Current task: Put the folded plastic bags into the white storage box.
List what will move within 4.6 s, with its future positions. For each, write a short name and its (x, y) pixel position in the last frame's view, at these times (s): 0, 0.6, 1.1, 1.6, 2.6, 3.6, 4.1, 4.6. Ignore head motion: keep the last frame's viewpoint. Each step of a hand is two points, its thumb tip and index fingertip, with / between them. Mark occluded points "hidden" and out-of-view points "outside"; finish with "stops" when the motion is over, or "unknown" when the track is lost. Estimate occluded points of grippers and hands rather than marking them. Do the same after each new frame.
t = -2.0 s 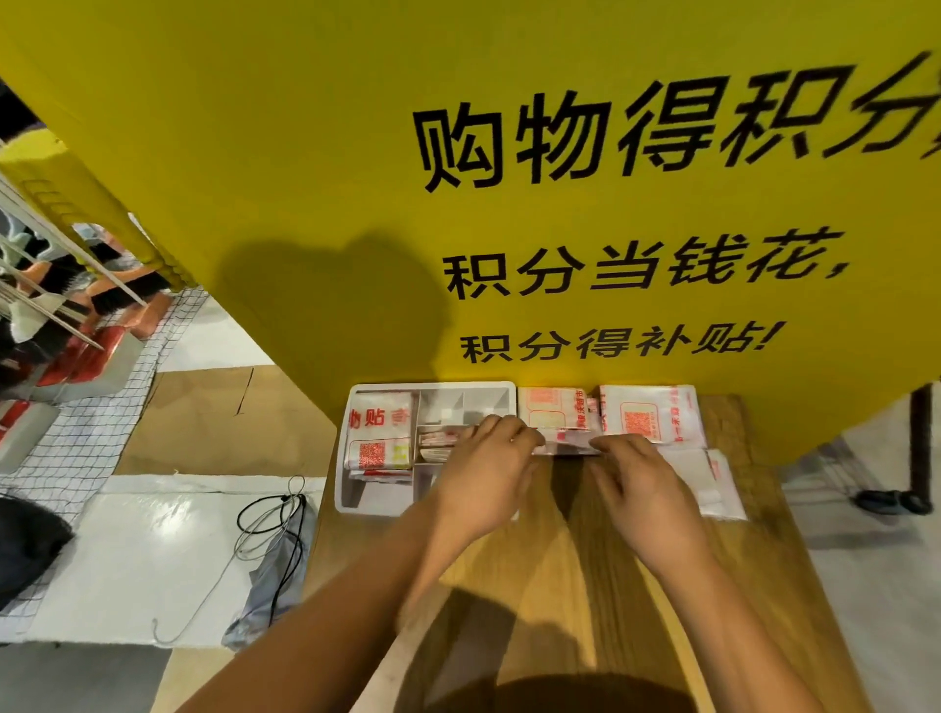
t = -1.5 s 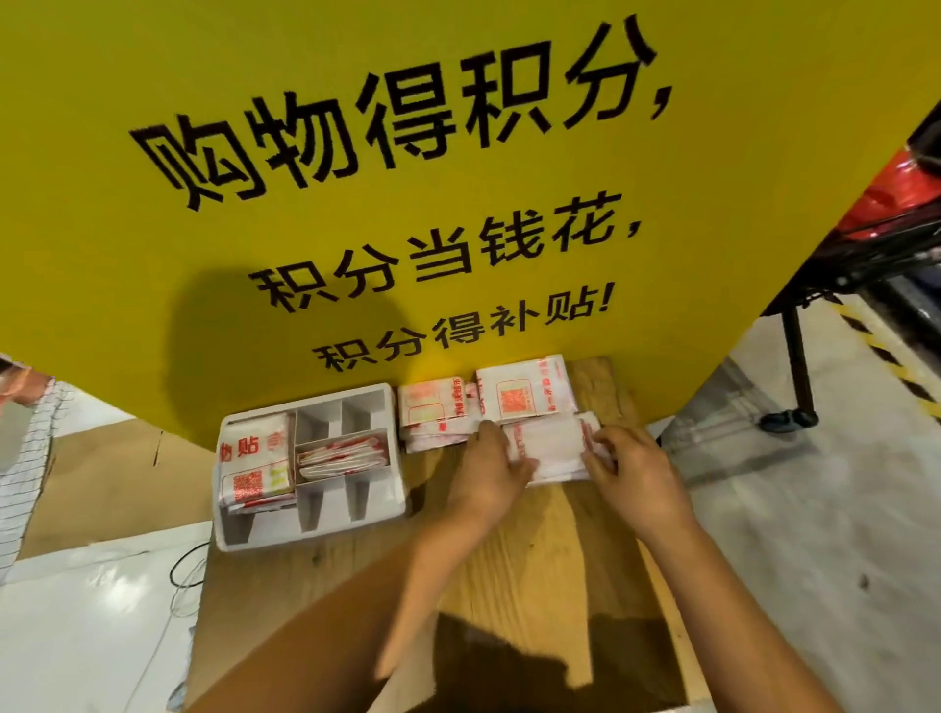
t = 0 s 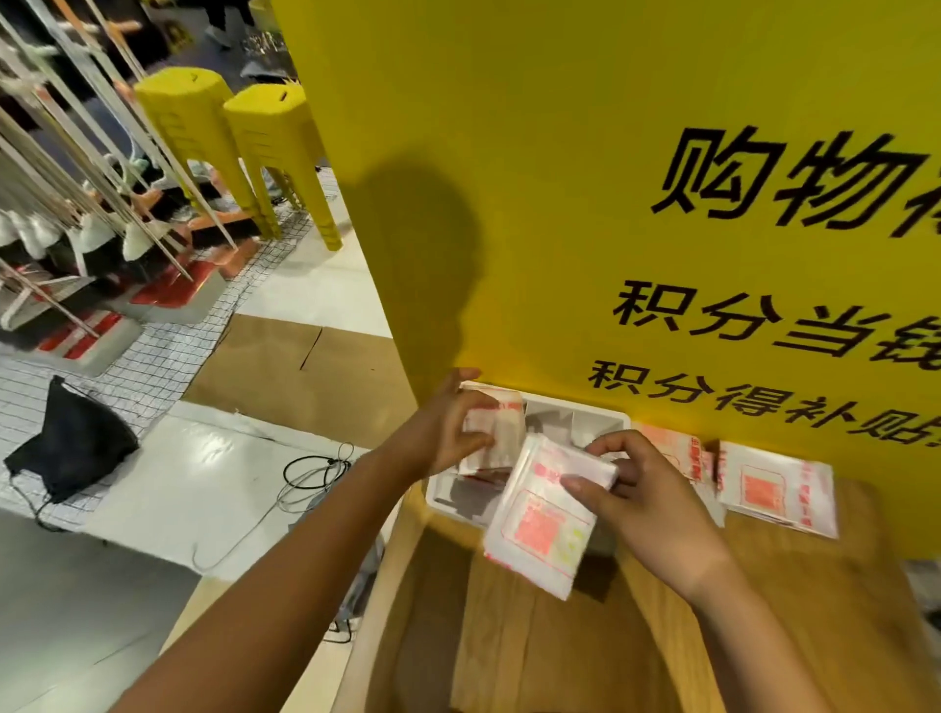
folded plastic bag with red QR code: (547, 515) (482, 441) (478, 439) (486, 434) (486, 434) (486, 434) (486, 434) hidden
folded white bag with red QR code and lettering: (776, 490) (776, 490) (776, 490) (776, 490) (776, 490) (806, 527) (685, 485) (490, 449)
left hand: (488, 436)/(493, 405) (446, 423)/(462, 388) (474, 469)/(468, 413) (486, 459)/(469, 403) (665, 501)/(661, 444) (703, 514)/(703, 466) (643, 452)/(631, 412) (468, 416)/(453, 379)
right hand: (569, 477)/(584, 460) (503, 397)/(515, 393) (507, 435)/(519, 411) (509, 440)/(518, 417) (716, 527)/(727, 491) (805, 526)/(837, 521) (677, 490)/(689, 460) (504, 468)/(501, 461)

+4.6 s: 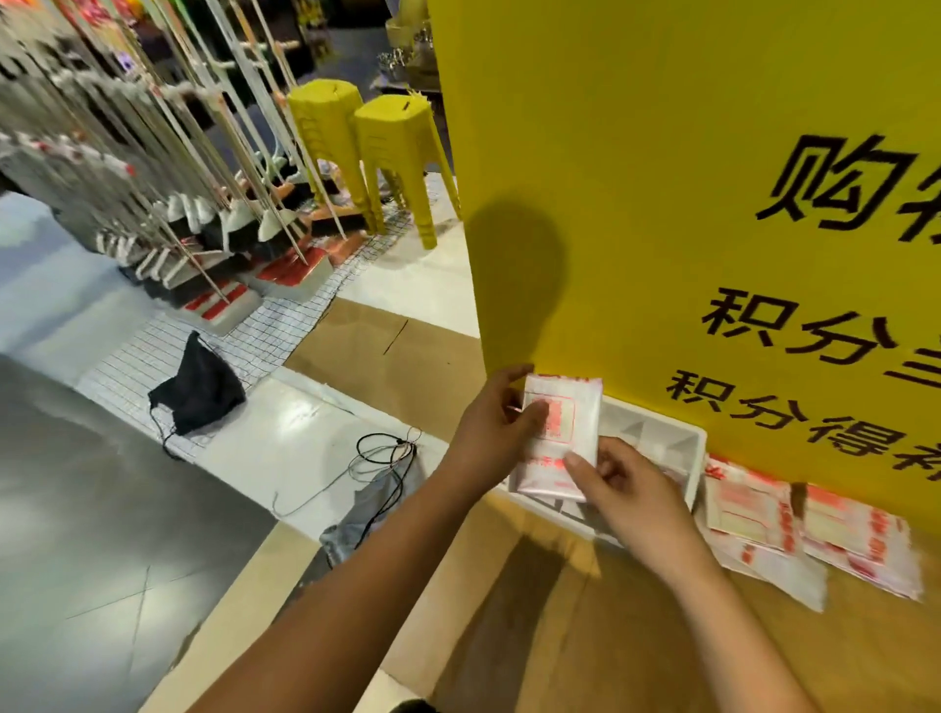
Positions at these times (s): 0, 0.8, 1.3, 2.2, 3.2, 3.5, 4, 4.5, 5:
folded white bag with red QR code and lettering: (559, 435) (556, 418) (555, 425) (559, 424) (556, 424) (559, 423) (560, 426) (546, 414) (546, 414)
small folded plastic bag with red print: (750, 510) (750, 510) (750, 510) (750, 510) (750, 510) (750, 510) (750, 510) (750, 510) (763, 525)
left hand: (541, 402)/(532, 366) (555, 450)/(534, 408) (546, 470)/(539, 396) (550, 468)/(545, 399) (537, 471)/(545, 406) (542, 472)/(549, 399) (564, 481)/(568, 401) (728, 525)/(757, 476) (741, 548)/(775, 502)
right hand: (570, 454)/(568, 449) (567, 435)/(591, 414) (567, 435)/(590, 402) (571, 445)/(586, 414) (563, 443)/(578, 411) (567, 446)/(584, 411) (589, 457)/(600, 423) (807, 575)/(830, 540) (819, 573)/(840, 535)

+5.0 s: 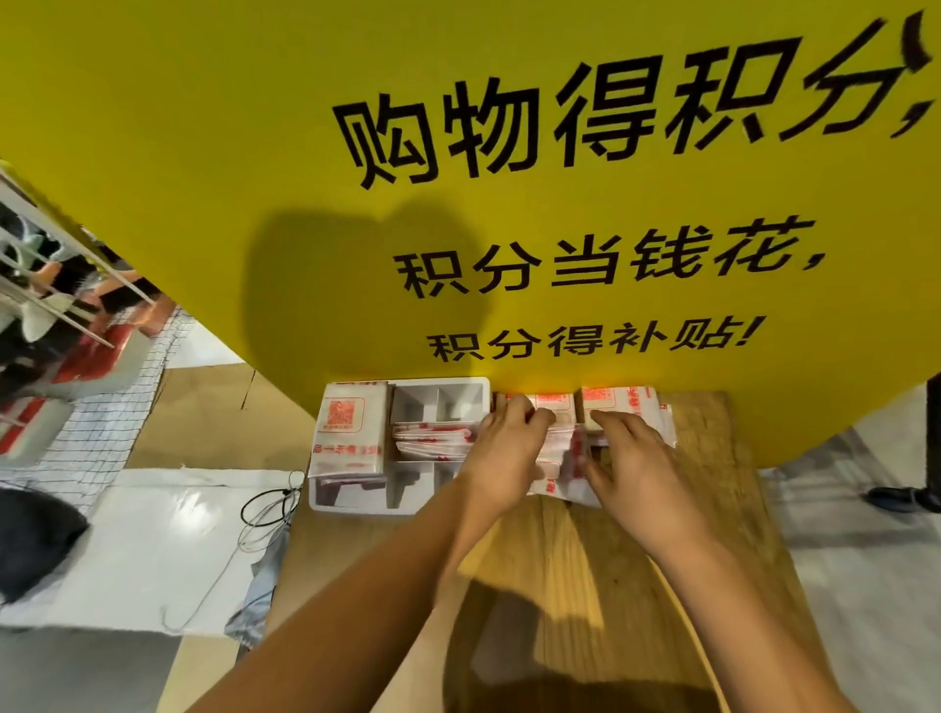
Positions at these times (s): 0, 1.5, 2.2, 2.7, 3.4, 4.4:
small folded plastic bag with red print: (550, 440) (434, 410) (424, 437) (426, 441) (425, 441) (434, 438)
left hand: (535, 469)/(548, 417) (414, 463)/(422, 437) (397, 444)/(398, 424) (345, 437)/(347, 407) (366, 442)/(353, 408) (381, 451)/(345, 405)
right hand: (585, 463)/(593, 424) (442, 409)/(436, 403) (445, 428)/(438, 419) (461, 445)/(443, 424) (459, 438)/(446, 416) (443, 440)/(438, 419)

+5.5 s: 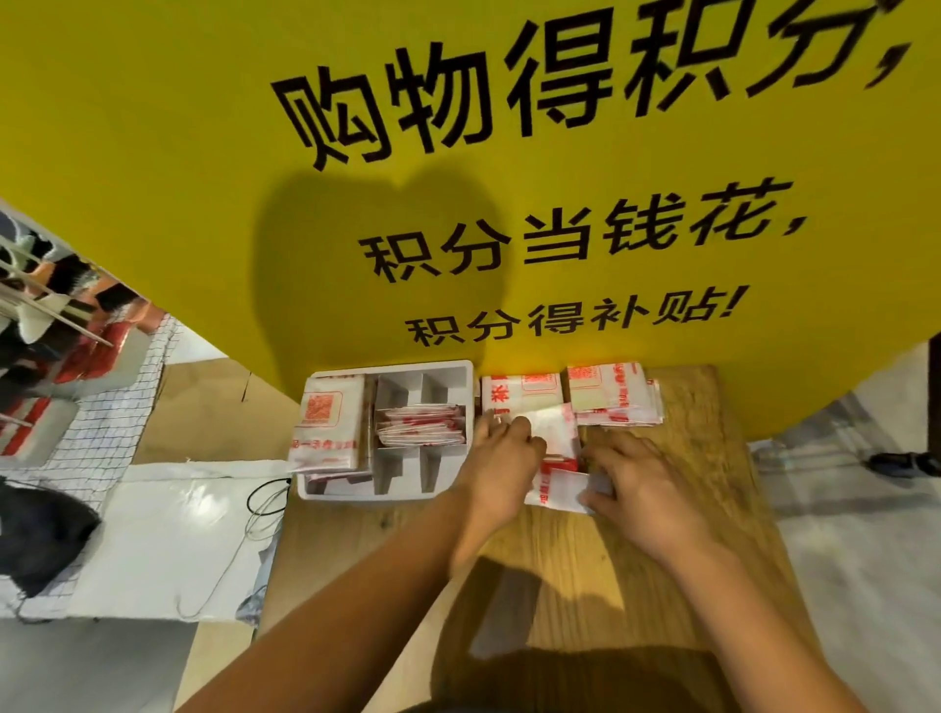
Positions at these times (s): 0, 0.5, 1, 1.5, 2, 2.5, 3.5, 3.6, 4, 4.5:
folded translucent bag with red edge: (560, 490) (513, 488) (402, 501) (415, 478) (413, 426) (412, 417) (421, 429) stops
folded white bag with faint red print: (548, 434) (548, 434) (548, 434) (548, 434) (548, 434) (548, 434) (548, 434) (548, 434) (548, 434) (554, 457)
left hand: (518, 470)/(535, 444) (493, 482)/(507, 465) (389, 498)/(404, 484) (377, 463)/(385, 444) (381, 424)/(413, 398) (378, 415)/(398, 407) (387, 452)/(392, 426) (390, 452)/(398, 438) (434, 446)/(446, 431) (526, 459)/(538, 410)
right hand: (583, 500)/(577, 451) (518, 501)/(516, 467) (400, 514)/(392, 489) (440, 485)/(422, 472) (431, 445)/(415, 431) (437, 426)/(425, 410) (454, 450)/(444, 438) (450, 454)/(439, 443) (523, 450)/(519, 434) (603, 439)/(600, 414)

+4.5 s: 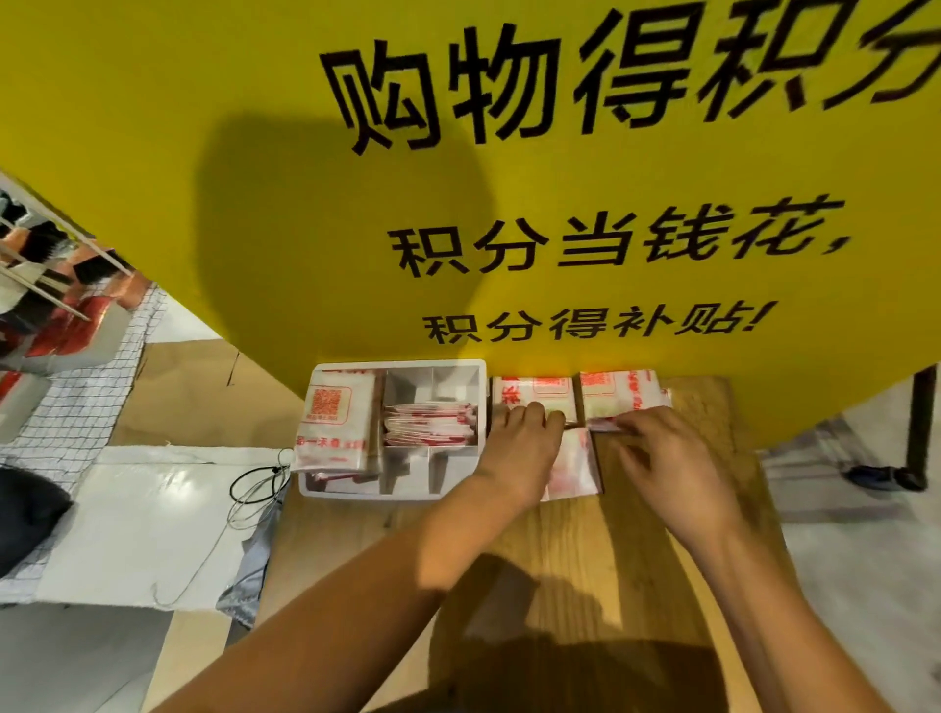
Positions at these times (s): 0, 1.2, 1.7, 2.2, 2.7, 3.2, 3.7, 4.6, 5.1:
folded white bag with faint red print: (566, 463) (394, 470) (343, 405) (324, 405) (331, 413) (340, 409) (337, 410) (323, 399) (323, 399)
folded plastic bag with bold red characters: (535, 395) (535, 395) (535, 395) (535, 395) (535, 395) (535, 395) (535, 395) (568, 422) (579, 448)
left hand: (536, 464)/(551, 414) (398, 456)/(396, 428) (317, 408)/(309, 370) (314, 371)/(302, 346) (305, 435)/(299, 397) (321, 458)/(308, 393) (337, 456)/(319, 383) (535, 445)/(547, 391) (556, 460)/(564, 430)
right hand: (619, 447)/(615, 422) (410, 482)/(400, 453) (352, 423)/(354, 390) (344, 429)/(354, 424) (335, 424)/(358, 434) (342, 430)/(344, 409) (378, 437)/(394, 409) (633, 399)/(624, 366) (590, 442)/(585, 407)

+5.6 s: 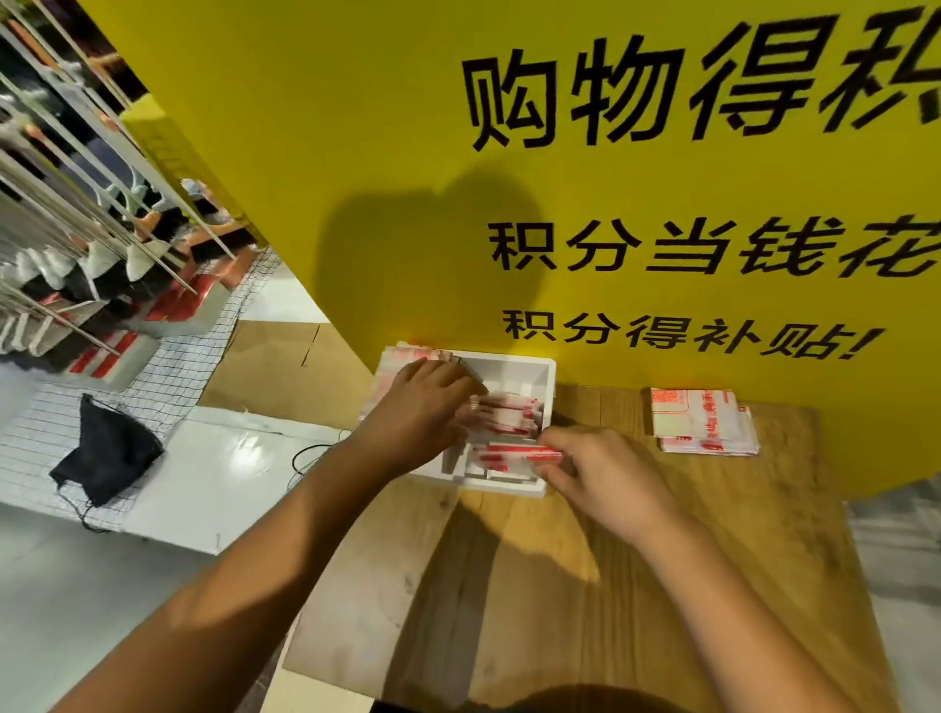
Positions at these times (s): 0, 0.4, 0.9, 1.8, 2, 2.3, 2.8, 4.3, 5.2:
folded plastic bag with bold red characters: (518, 460) (485, 449) (482, 419) (495, 419) (494, 419) (495, 420) (505, 421) (494, 419) (494, 419)
folded plastic bag with red stripe: hidden hidden hidden hidden hidden hidden hidden (629, 437) (423, 472)
folded bag with red and yellowish print: (703, 420) (703, 420) (703, 420) (703, 420) (703, 420) (703, 420) (703, 420) (692, 441) (507, 371)
left hand: (469, 432)/(481, 388) (474, 423)/(481, 388) (464, 401)/(479, 387) (461, 418)/(474, 399) (458, 417)/(465, 406) (449, 438)/(458, 429) (467, 419)/(476, 402) (625, 449)/(610, 422) (416, 479)/(436, 434)
right hand: (537, 463)/(533, 452) (508, 454)/(500, 442) (513, 432)/(500, 413) (519, 437)/(520, 422) (512, 440)/(520, 416) (513, 438)/(518, 423) (516, 440)/(519, 422) (685, 466)/(712, 437) (518, 380)/(510, 363)

